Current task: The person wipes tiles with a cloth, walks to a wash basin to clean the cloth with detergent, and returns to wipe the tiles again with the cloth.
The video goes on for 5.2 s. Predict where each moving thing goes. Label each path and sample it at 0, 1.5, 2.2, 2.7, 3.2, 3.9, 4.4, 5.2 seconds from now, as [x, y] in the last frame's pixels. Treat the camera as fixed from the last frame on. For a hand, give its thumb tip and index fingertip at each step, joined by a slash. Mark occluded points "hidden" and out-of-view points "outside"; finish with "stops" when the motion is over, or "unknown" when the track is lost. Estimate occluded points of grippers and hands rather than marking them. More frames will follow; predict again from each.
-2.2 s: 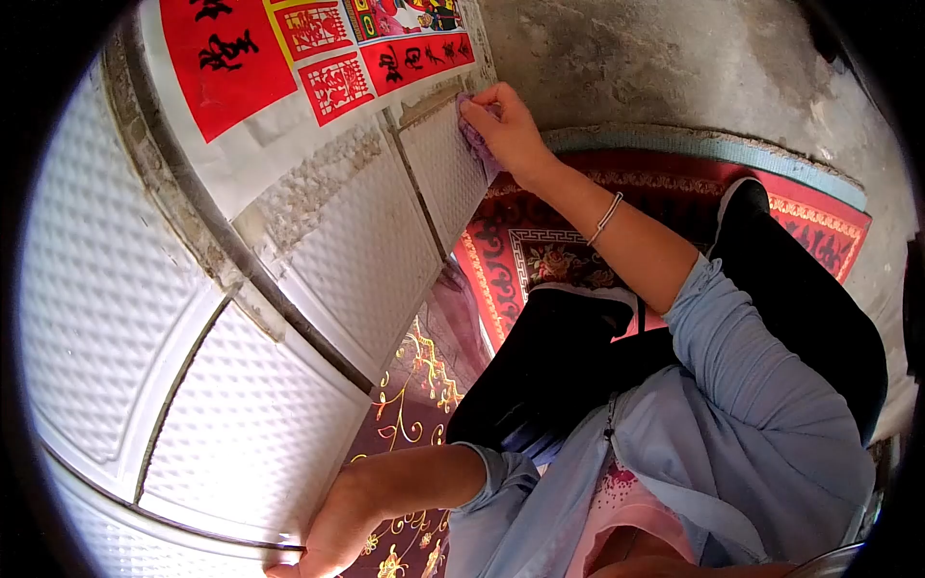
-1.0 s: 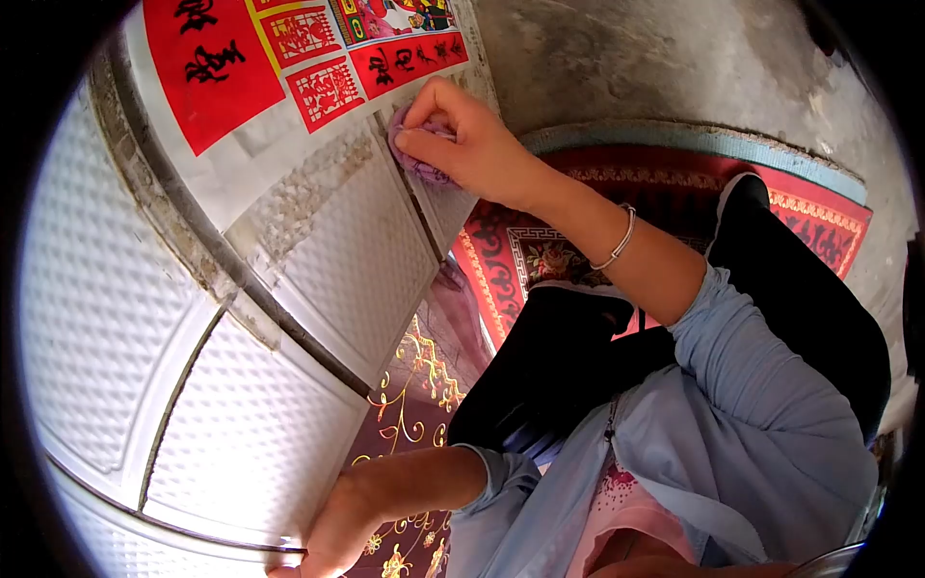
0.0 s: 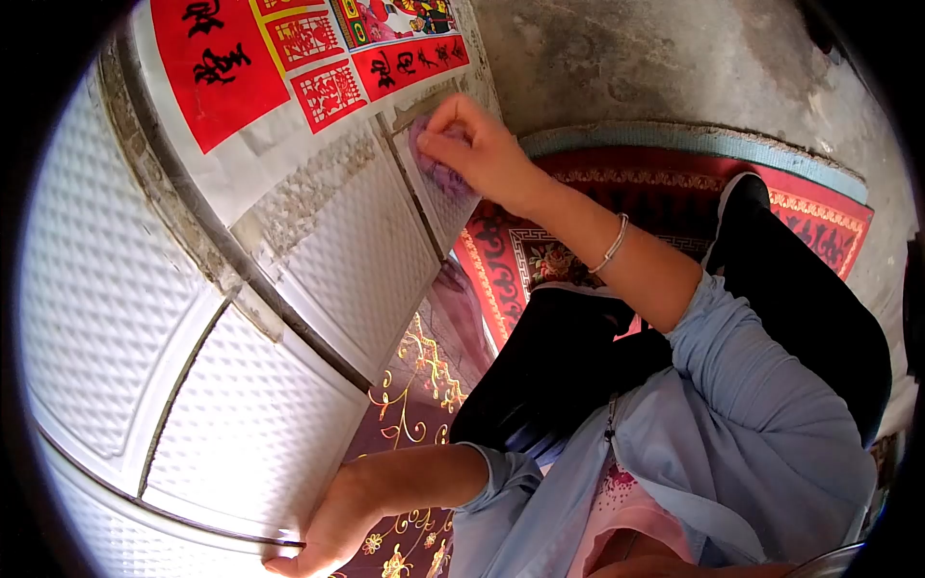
purple patterned cloth: [438, 163] [461, 163] [436, 123] [459, 120] [450, 118] [467, 182] [424, 193] [464, 157]
right hand: [421, 139]/[429, 132] [456, 152]/[463, 151] [442, 120]/[448, 114] [466, 114]/[471, 110] [450, 100]/[455, 96] [469, 162]/[475, 156] [406, 173]/[411, 159] [443, 235]/[445, 221]

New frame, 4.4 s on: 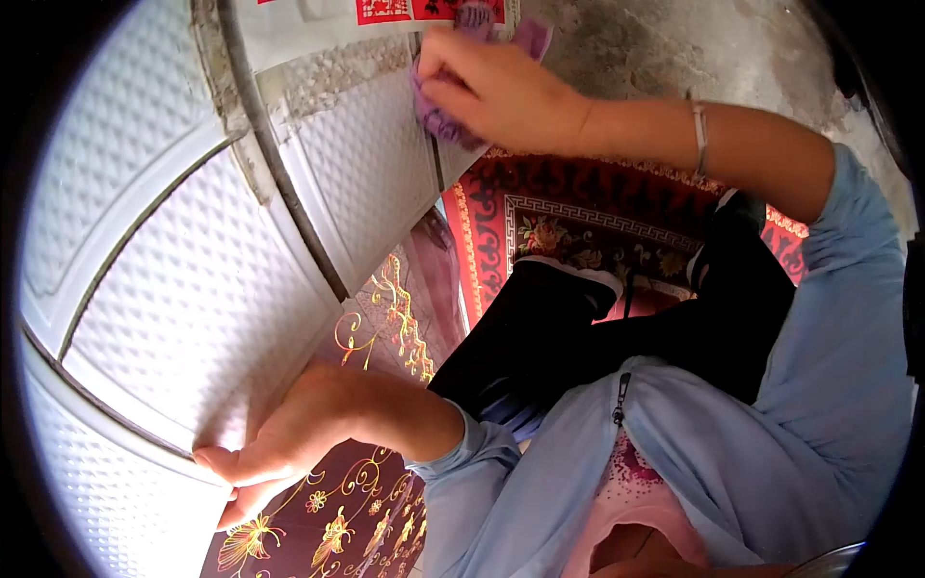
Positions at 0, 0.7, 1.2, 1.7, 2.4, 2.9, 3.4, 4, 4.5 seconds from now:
purple patterned cloth: [445, 113] [487, 95] [443, 98] [448, 68] [466, 143] [530, 121] [504, 118] [518, 95] [530, 86]
left hand: [196, 438]/[188, 502] [205, 419]/[188, 496] [211, 421]/[185, 491] [202, 418]/[184, 502] [204, 422]/[184, 502] [208, 427]/[190, 504] [202, 421]/[187, 494] [207, 436]/[197, 511] [201, 428]/[192, 504]
right hand: [432, 89]/[440, 78] [450, 166]/[455, 153] [448, 114]/[446, 102] [459, 81]/[456, 70] [470, 136]/[472, 123] [518, 76]/[516, 70] [494, 90]/[498, 87] [495, 56]/[499, 53] [505, 40]/[509, 39]

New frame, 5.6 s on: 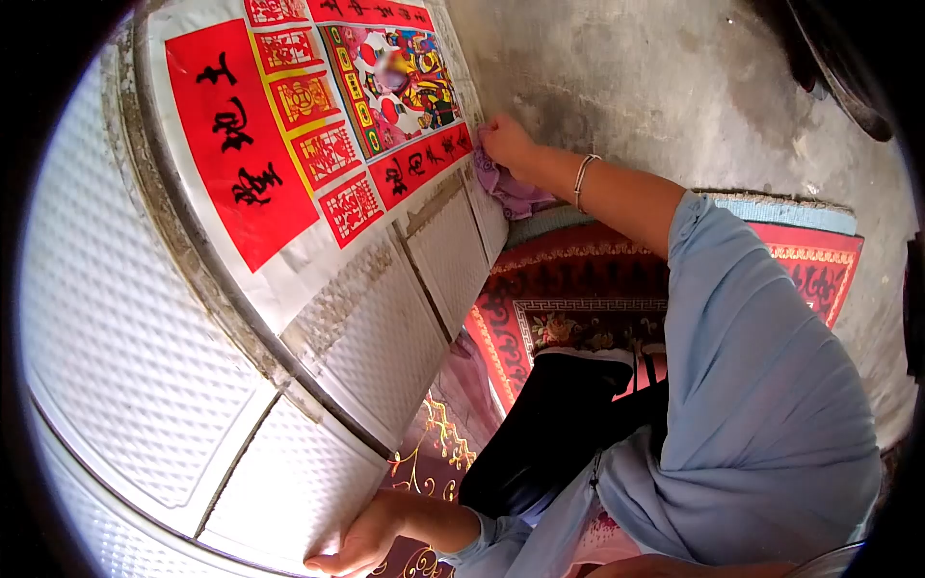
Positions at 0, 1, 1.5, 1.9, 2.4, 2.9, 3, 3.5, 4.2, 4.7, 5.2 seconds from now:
purple patterned cloth: [504, 184] [408, 201] [379, 147] [435, 134] [493, 214] [597, 384] [629, 406] [585, 517] outside hidden outside
left hand: [300, 552]/outside [301, 562]/[302, 571] [307, 557]/outside [323, 530]/[320, 525] unknown
right hand: [481, 134]/[481, 134] [411, 187]/[413, 177] [378, 146]/[382, 137] [402, 90]/[410, 85] unknown

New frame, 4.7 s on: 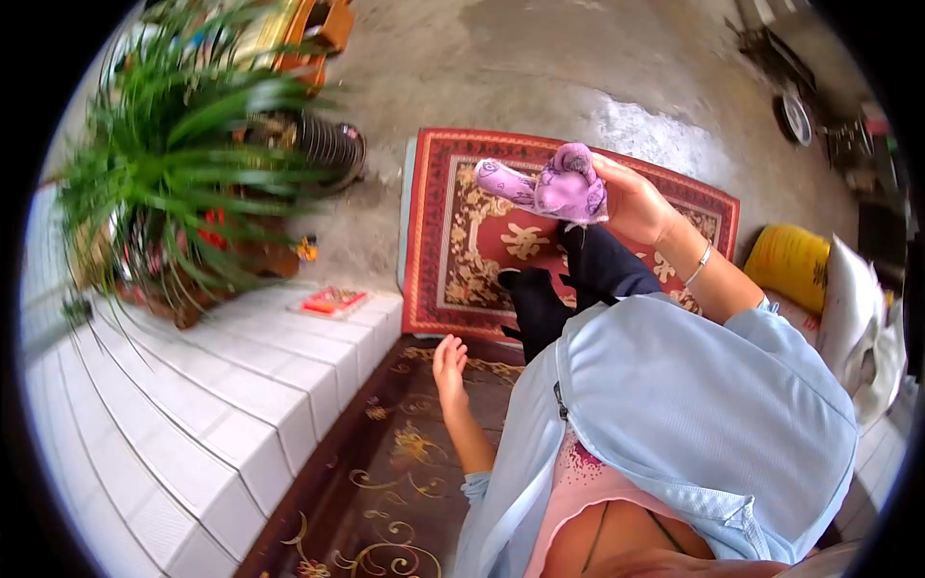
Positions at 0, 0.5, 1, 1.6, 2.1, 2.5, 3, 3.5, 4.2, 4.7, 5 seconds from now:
purple patterned cloth: [556, 185] [764, 212] [800, 204] [844, 238] [874, 225] [889, 231] [901, 233] [904, 228] hidden hidden hidden
right hand: [600, 151]/[567, 151] [776, 206]/[767, 198] [818, 211]/[813, 204] [851, 251]/[848, 247] [878, 234]/[876, 231] [892, 240]/[890, 237] [904, 238]/[902, 236] unknown

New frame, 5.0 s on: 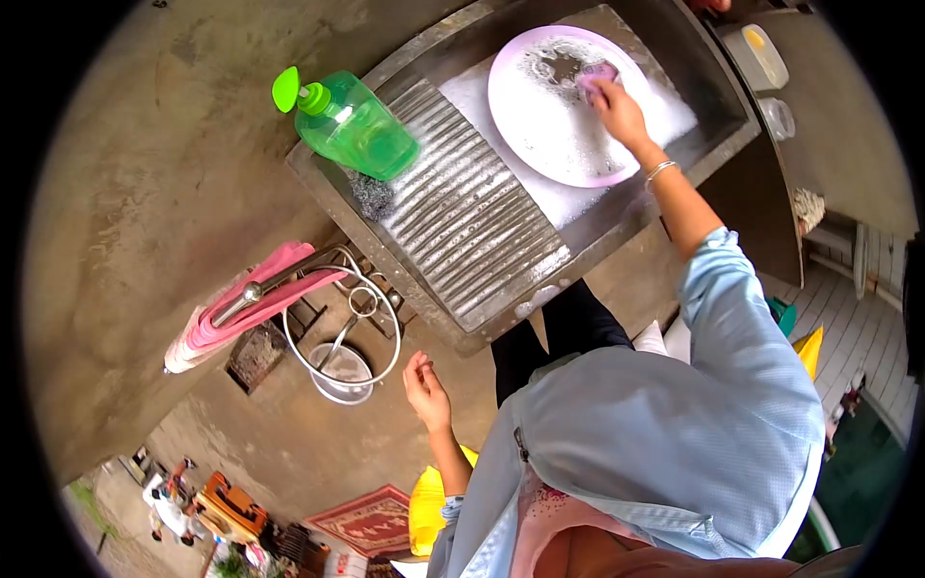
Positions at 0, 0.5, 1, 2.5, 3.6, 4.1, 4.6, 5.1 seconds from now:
purple patterned cloth: [596, 82] [610, 107] [607, 96] [334, 124] [401, 343] outside outside outside
left hand: [426, 360]/[422, 349] [496, 263]/[488, 245] [638, 115]/[620, 112] [275, 61]/[299, 66] [400, 362]/[331, 345] outside outside outside
right hand: [595, 95]/[588, 84] [622, 86]/[602, 80] [621, 82]/[598, 92] [322, 87]/[304, 100] [386, 321]/[356, 332] [416, 571]/[414, 573] outside outside

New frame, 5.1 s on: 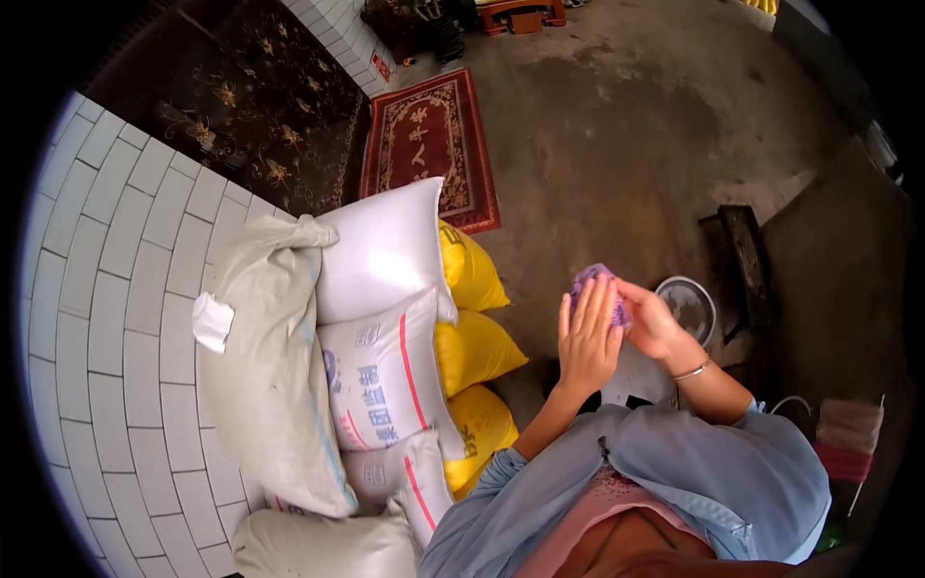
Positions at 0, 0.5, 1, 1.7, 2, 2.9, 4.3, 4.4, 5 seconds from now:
purple patterned cloth: [600, 292] [581, 122] [550, 52] [407, 14] [404, 13] [373, 21] [393, 91] stops
left hand: [611, 323]/[604, 283] [497, 141]/[485, 125] [426, 124]/[423, 123] [392, 50]/[399, 55] [394, 22]/[401, 20] [365, 29]/[368, 29] [375, 65]/[376, 65] [372, 64]/[373, 64] [373, 60]/[372, 58]
right hand: [611, 281]/[588, 282] [606, 109]/[590, 107] [557, 41]/[548, 40] [415, 6]/[408, 9] [410, 2]/[404, 4] [377, 13]/[374, 17] [390, 90]/[389, 93] stops

